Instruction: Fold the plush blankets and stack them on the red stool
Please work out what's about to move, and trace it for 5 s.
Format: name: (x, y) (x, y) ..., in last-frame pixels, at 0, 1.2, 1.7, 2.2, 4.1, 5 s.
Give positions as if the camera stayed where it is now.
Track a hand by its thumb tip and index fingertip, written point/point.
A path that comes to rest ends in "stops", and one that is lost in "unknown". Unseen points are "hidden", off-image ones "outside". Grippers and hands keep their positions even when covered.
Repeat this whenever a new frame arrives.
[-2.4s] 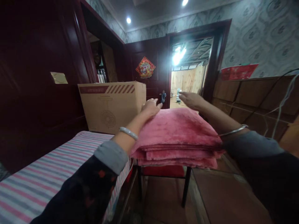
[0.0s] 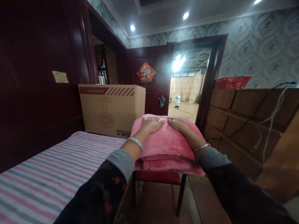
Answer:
left hand: (163, 120)/(161, 120) (161, 124)/(159, 121) (163, 122)/(159, 119) (166, 120)/(162, 121) (160, 117)/(158, 113) (124, 146)/(126, 134)

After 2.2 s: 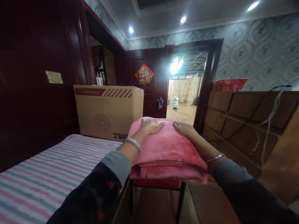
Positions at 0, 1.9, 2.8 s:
left hand: (164, 123)/(160, 124) (159, 120)/(157, 116) (120, 152)/(122, 138)
right hand: (173, 125)/(171, 125) (167, 116)/(167, 120) (171, 126)/(170, 120)

